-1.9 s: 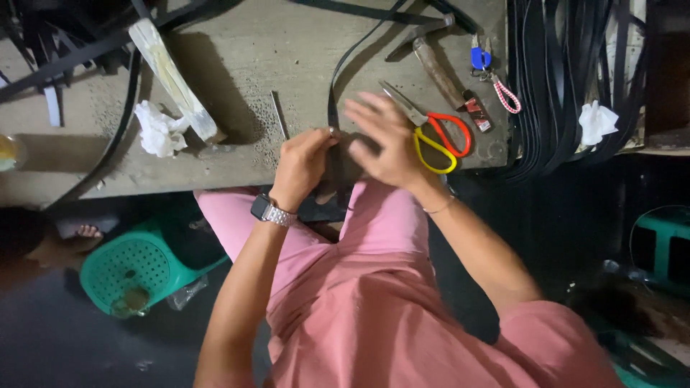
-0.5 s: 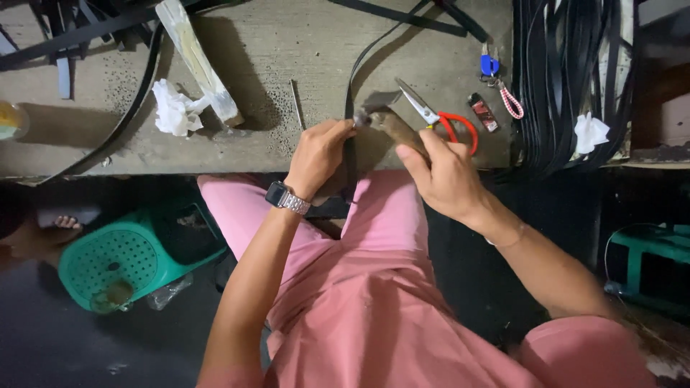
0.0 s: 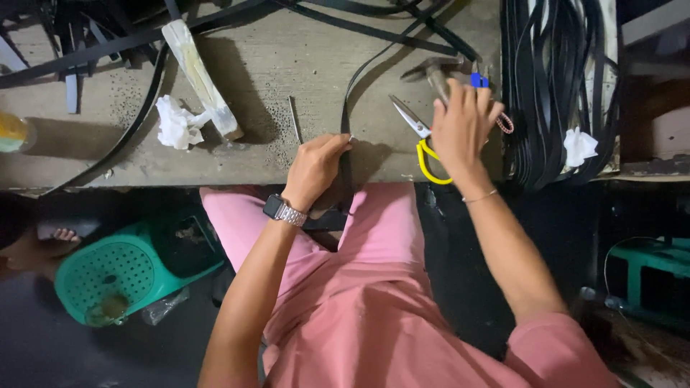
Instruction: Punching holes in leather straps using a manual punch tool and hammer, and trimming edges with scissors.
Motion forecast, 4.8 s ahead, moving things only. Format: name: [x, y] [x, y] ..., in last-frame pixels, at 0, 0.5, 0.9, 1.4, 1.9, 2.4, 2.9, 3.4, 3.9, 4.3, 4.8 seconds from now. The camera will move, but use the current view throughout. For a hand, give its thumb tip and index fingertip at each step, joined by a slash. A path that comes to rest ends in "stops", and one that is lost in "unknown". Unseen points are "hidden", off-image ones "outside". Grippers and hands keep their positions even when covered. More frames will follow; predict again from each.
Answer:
thin metal hole punch: [349, 139] [305, 111] [344, 194] [349, 205] [350, 204] [353, 204] [352, 204] [353, 205] [354, 205] [358, 205] [362, 189]
long black leather strap: [348, 92] [351, 89] [351, 91] [354, 92] [368, 93] [367, 93] [366, 93] [367, 93] [368, 92] [365, 88] [360, 75]
left hand: [343, 143]/[351, 144] [305, 110]/[320, 121] [347, 200]/[352, 206] [351, 204]/[360, 216] [351, 203]/[360, 214] [353, 204]/[361, 214] [354, 204]/[361, 212] [356, 204]/[361, 212] [356, 204]/[362, 212] [360, 204]/[367, 213] [364, 188]/[369, 192]
right hand: [432, 104]/[445, 84] [345, 167]/[352, 131] [346, 166]/[352, 133] [363, 154]/[355, 147] [364, 156]/[358, 149] [363, 155]/[354, 150] [362, 161]/[352, 155] [362, 166]/[356, 169] [356, 163]/[355, 172] [365, 161]/[355, 163] [356, 173]/[354, 168]

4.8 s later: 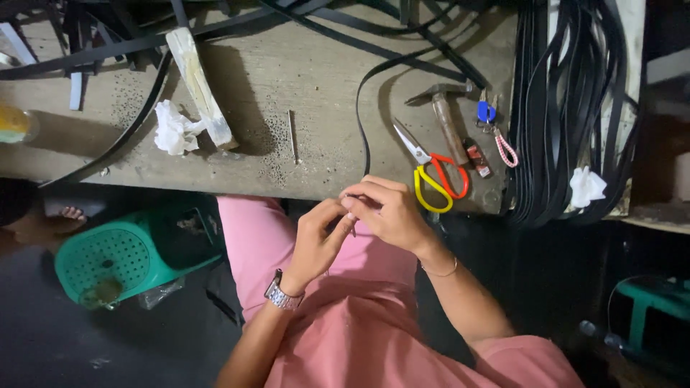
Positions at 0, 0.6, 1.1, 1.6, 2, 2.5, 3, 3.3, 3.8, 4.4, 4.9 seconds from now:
thin metal hole punch: [349, 216] [407, 166] [405, 163] [399, 161] stops
long black leather strap: [358, 99] [336, 90] [344, 72] [342, 72] [346, 98] [367, 112] [397, 100] [426, 115] [405, 192] [507, 83] outside
left hand: [352, 213]/[357, 217] [336, 180]/[351, 175] [379, 157]/[386, 152] [357, 171]/[366, 158] [332, 201]/[330, 182] [326, 217]/[333, 203] [342, 229]/[353, 222] [364, 243]/[371, 213] [383, 169]/[366, 154] outside unknown
right hand: [344, 198]/[344, 192] [437, 171]/[434, 170] [436, 176]/[431, 172] [407, 186]/[405, 170] [381, 177]/[379, 168] [343, 182]/[330, 168] [373, 180]/[364, 156] [393, 195]/[377, 189] [443, 241]/[430, 224] [644, 177]/[618, 191] outside

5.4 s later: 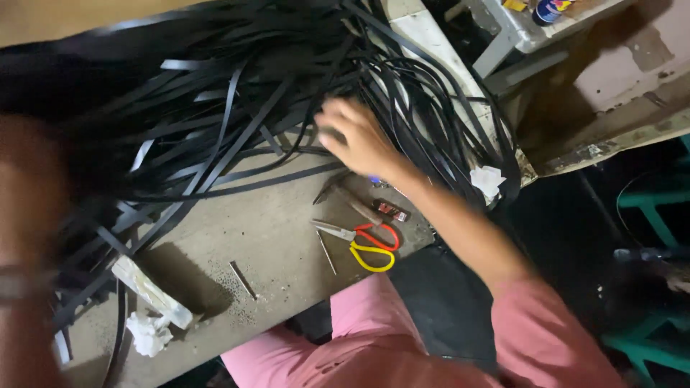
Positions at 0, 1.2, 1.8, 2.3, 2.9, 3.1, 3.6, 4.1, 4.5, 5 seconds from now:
thin metal hole punch: [326, 251] [298, 268] [299, 320] [301, 323] [285, 316] [260, 332] [226, 330] [231, 329] [240, 323] [261, 321]
small white wax stick: outside outside outside outside outside outside outside [152, 314] [106, 336] [216, 362]
left hand: [77, 175]/[78, 173] [280, 281]/[282, 272] [296, 320]/[297, 317] [292, 329]/[298, 328] [276, 315]/[278, 313] [246, 331]/[252, 331] [162, 376]/[165, 368] [154, 318]/[142, 307] [145, 331]/[126, 332] [242, 349]/[221, 346]
right hand: [324, 136]/[319, 120] [312, 275]/[315, 274] [300, 318]/[300, 315] [302, 315]/[303, 312] [289, 317]/[288, 315] [272, 334]/[265, 329] [222, 338]/[220, 335] [226, 339]/[223, 333] [232, 335]/[230, 325] [246, 339]/[245, 324]

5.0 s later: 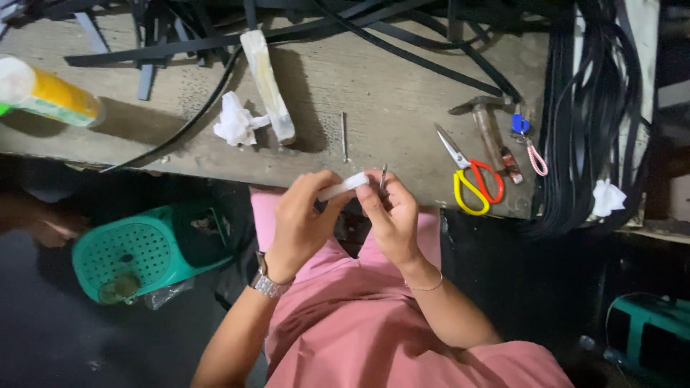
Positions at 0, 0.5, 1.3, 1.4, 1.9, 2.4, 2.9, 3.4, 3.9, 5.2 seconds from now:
thin metal hole punch: [383, 182] [404, 194] [396, 206] [397, 207] [400, 212] [398, 212] [399, 213] [399, 216] [397, 217] [390, 223]
small white wax stick: [343, 186] [378, 203] [374, 197] [375, 195] [376, 199] [380, 202] [382, 204] [380, 205] [380, 204] [286, 171]
left hand: [351, 195]/[340, 179] [388, 210]/[380, 192] [371, 200]/[374, 186] [371, 199]/[376, 185] [375, 203]/[378, 191] [379, 207]/[383, 195] [380, 208]/[383, 197] [378, 209]/[382, 197] [377, 210]/[382, 198] [282, 175]/[280, 164]
right hand: [363, 188]/[360, 176] [387, 197]/[380, 190] [397, 209]/[396, 205] [395, 209]/[396, 205] [396, 212]/[400, 210] [398, 211]/[398, 215] [394, 212]/[397, 210] [395, 213]/[395, 213] [393, 213]/[397, 211] [392, 220]/[384, 222]

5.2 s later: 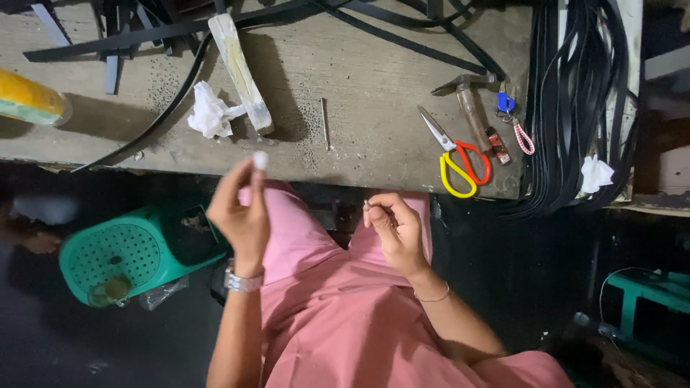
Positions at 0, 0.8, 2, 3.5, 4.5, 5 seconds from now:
thin metal hole punch: [372, 211] [366, 203] [356, 203] [371, 187] [347, 135] [341, 134]
small white wax stick: [260, 163] [277, 176] [338, 198] [214, 143] stops
long black leather strap: [379, 34] [379, 34] [379, 34] [379, 34] [351, 20] [388, 5]
left hand: [258, 168]/[254, 156] [276, 182]/[269, 169] [342, 205]/[340, 191] [319, 188]/[330, 180] [336, 120]/[342, 131] [338, 127]/[340, 137]
right hand: [373, 207]/[366, 210] [367, 204]/[361, 201] [356, 200]/[358, 202] [381, 179]/[375, 178] [441, 64]/[449, 52] [478, 27]/[480, 28]

